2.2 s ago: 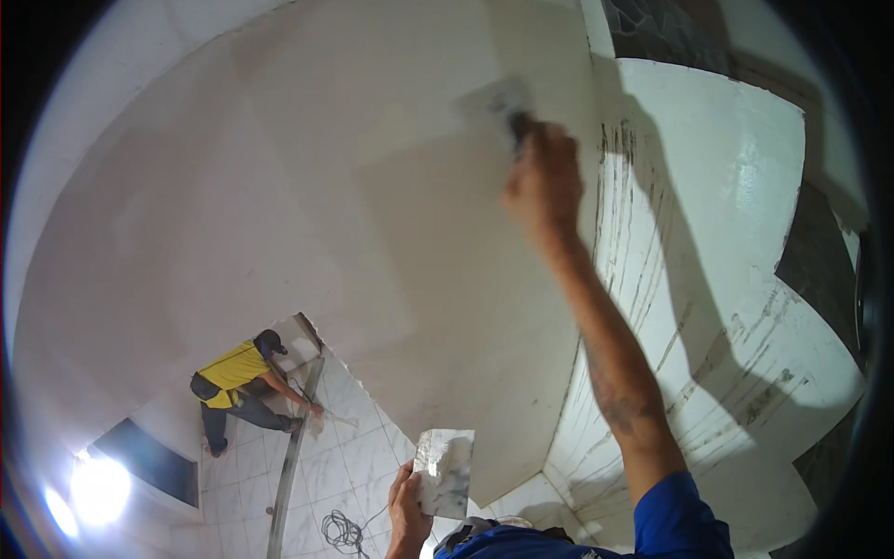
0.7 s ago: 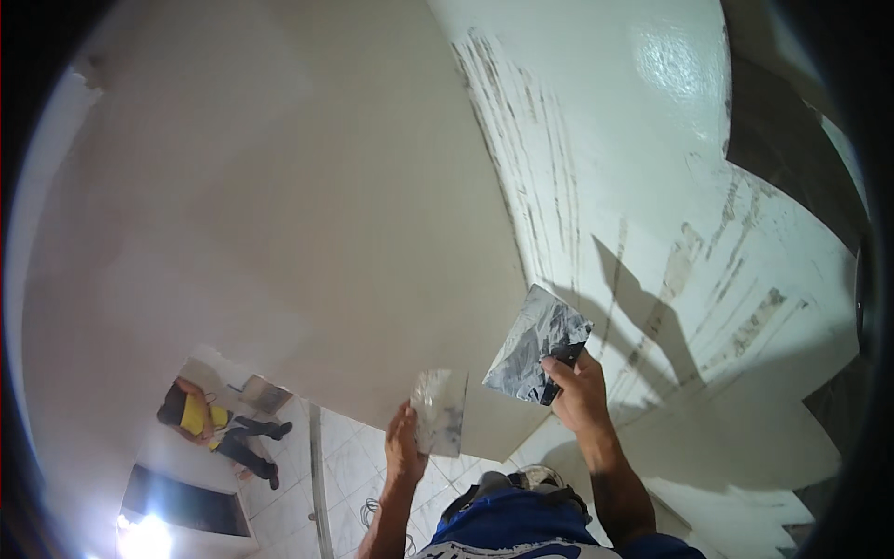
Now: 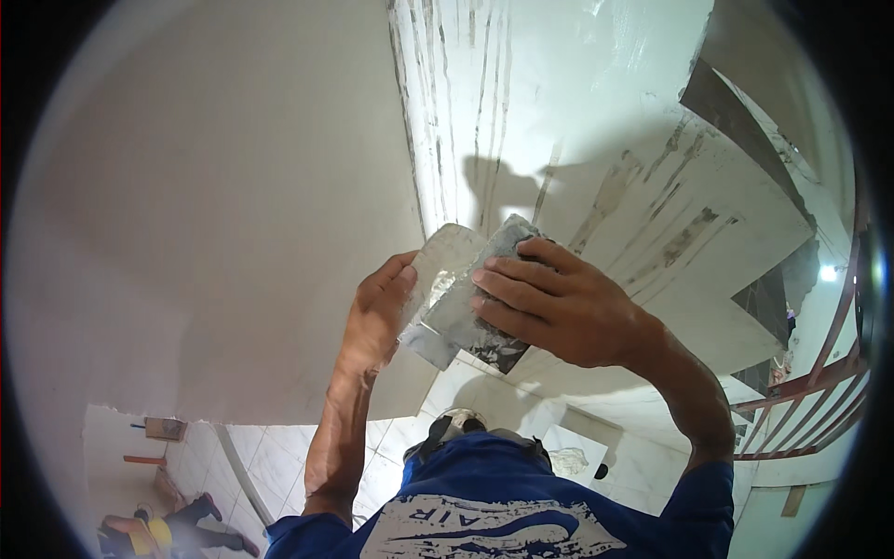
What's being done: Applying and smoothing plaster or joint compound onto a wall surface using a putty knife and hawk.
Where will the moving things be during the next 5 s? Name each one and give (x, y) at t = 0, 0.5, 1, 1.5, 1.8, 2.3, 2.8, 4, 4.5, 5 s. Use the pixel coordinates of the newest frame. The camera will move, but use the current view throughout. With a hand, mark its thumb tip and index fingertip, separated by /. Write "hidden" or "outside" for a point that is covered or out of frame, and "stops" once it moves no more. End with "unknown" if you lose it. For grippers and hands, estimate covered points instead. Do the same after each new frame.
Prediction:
wide steel putty knife with black grip: (486, 293) (508, 272) outside outside outside outside outside outside outside (751, 128)
metal hawk plate with white plaster: (439, 291) (445, 285) (452, 312) (449, 314) (452, 312) (468, 309) (462, 327) (480, 312) (479, 306) (485, 256)
left hand: (412, 265)/(433, 257) (404, 265)/(423, 254) (414, 296)/(428, 286) (413, 300)/(426, 293) (418, 297)/(431, 289) (437, 292)/(453, 284) (430, 308)/(444, 301) (447, 288)/(465, 281) (445, 282)/(463, 275) (458, 229)/(477, 225)
right hand: (516, 318)/(488, 301) (566, 259)/(510, 259) outside outside outside (562, 24)/(532, 3) outside outside outside (760, 158)/(738, 112)

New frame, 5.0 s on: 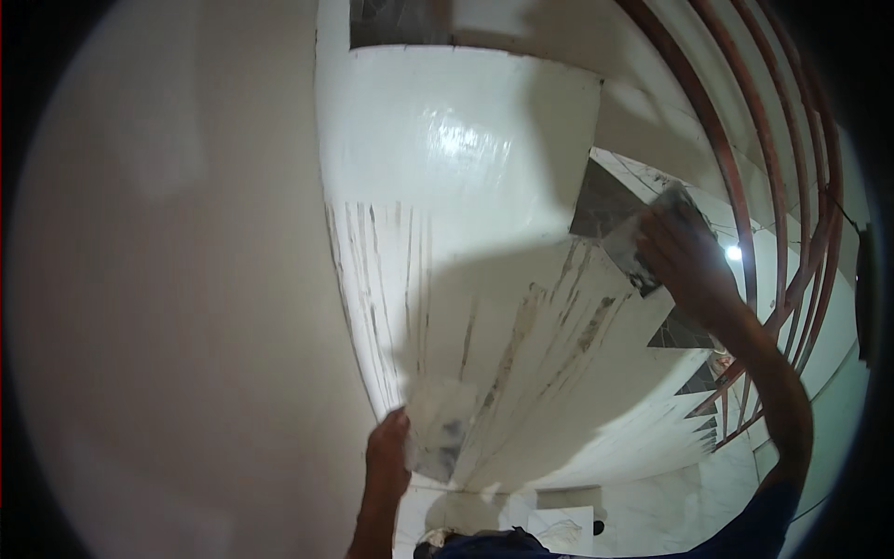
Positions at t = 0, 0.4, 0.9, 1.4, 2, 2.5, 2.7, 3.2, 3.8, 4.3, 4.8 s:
wide steel putty knife with black grip: (657, 240) (546, 388) (453, 396) (406, 193) (393, 103) (398, 107) (399, 135) (400, 252) (443, 105) (434, 297) (425, 398)
metal hawk plate with white plaster: (439, 429) (439, 380) (415, 404) (400, 421) (405, 450) (411, 453) (412, 455) (403, 463) (411, 450) (384, 433) (387, 389)
left hand: (407, 412)/(421, 401) (396, 368)/(410, 350) (382, 379)/(396, 364) (355, 414)/(369, 400) (370, 440)/(381, 428) (371, 443)/(383, 431) (373, 445)/(384, 434) (364, 455)/(376, 442) (373, 439)/(385, 427) (347, 427)/(357, 415) (354, 377)/(371, 364)
right hand: (667, 262)/(644, 232) (567, 394)/(537, 371) (489, 407)/(455, 401) (458, 213)/(437, 192) (388, 125)/(384, 104) (390, 135)/(386, 107) (395, 162)/(389, 132) (395, 273)/(391, 245) (443, 132)/(431, 97) (440, 313)/(425, 287) (465, 388)/(434, 381)

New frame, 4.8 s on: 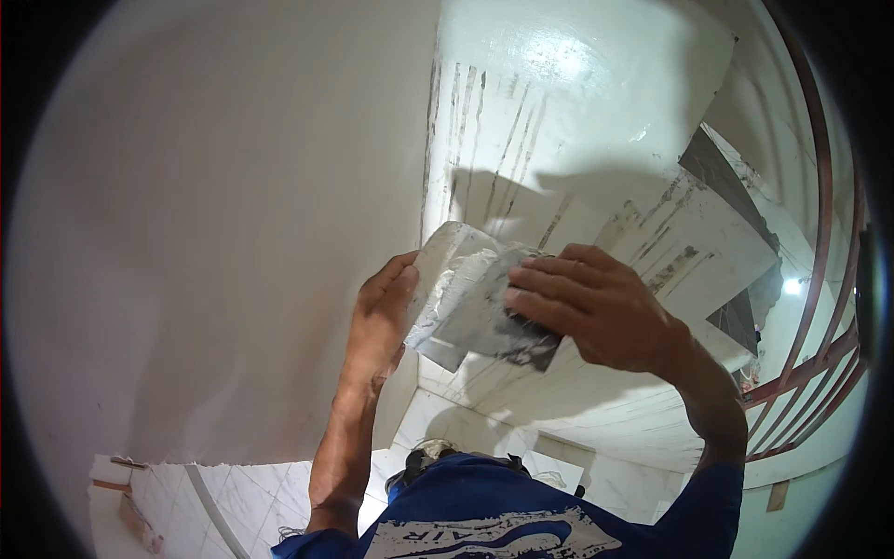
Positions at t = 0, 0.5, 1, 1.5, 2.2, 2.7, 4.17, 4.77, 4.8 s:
wide steel putty knife with black grip: (500, 310) (494, 316) (540, 304) (562, 32) outside outside (615, 13) (731, 66) (742, 75)
metal hawk plate with white plaster: (448, 291) (451, 317) (453, 311) (456, 308) (460, 328) (457, 329) (477, 320) (484, 317) (484, 316)
left hand: (413, 267)/(435, 257) (424, 289)/(443, 281) (406, 283)/(427, 271) (407, 290)/(428, 274) (417, 303)/(439, 294) (417, 304)/(435, 293) (447, 287)/(471, 285) (457, 277)/(483, 279) (457, 277)/(484, 278)
right hand: (550, 311)/(520, 291) (528, 333)/(494, 314) (594, 291)/(544, 285) (600, 29)/(583, 32) (539, 6)/outside (534, 5)/outside (636, 42)/(595, 21) (756, 113)/(716, 73) (768, 124)/(729, 81)

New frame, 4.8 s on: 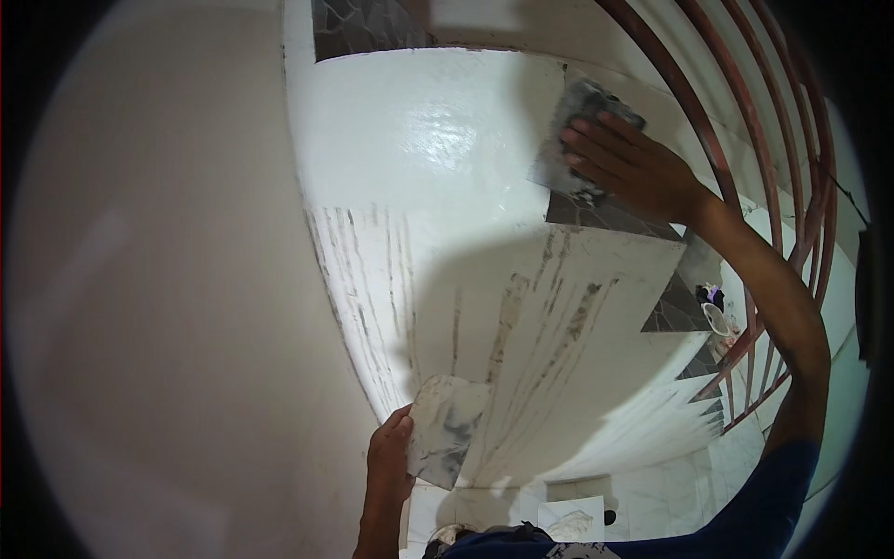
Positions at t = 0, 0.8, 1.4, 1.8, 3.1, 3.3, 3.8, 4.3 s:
wide steel putty knife with black grip: (585, 137) (459, 350) (458, 377) (508, 420) (346, 148) (349, 145) (359, 145) (389, 136)
metal hawk plate with white plaster: (446, 430) (414, 375) (432, 417) (408, 389) (421, 468) (423, 464) (427, 464) (423, 457)
left hand: (407, 415)/(423, 401) (374, 357)/(391, 338) (395, 381)/(417, 367) (355, 382)/(373, 365) (375, 465)/(388, 449) (378, 460)/(391, 444) (383, 459)/(401, 441) (379, 439)/(403, 424)
right hand: (612, 168)/(576, 150) (515, 351)/(465, 351) (499, 377)/(455, 386) (538, 383)/(497, 404) (371, 175)/(334, 166) (369, 179)/(334, 164) (387, 179)/(346, 163) (423, 170)/(376, 159)

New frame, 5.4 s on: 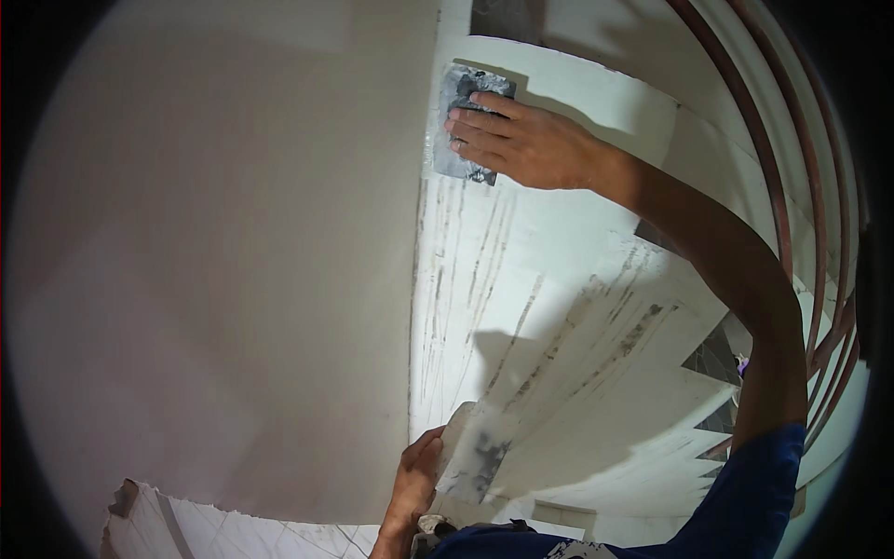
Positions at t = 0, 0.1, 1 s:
wide steel putty knife with black grip: (474, 123) (471, 115) (527, 119)
right hand: (498, 148)/(458, 139) (491, 140)/(452, 131) (541, 157)/(511, 134)

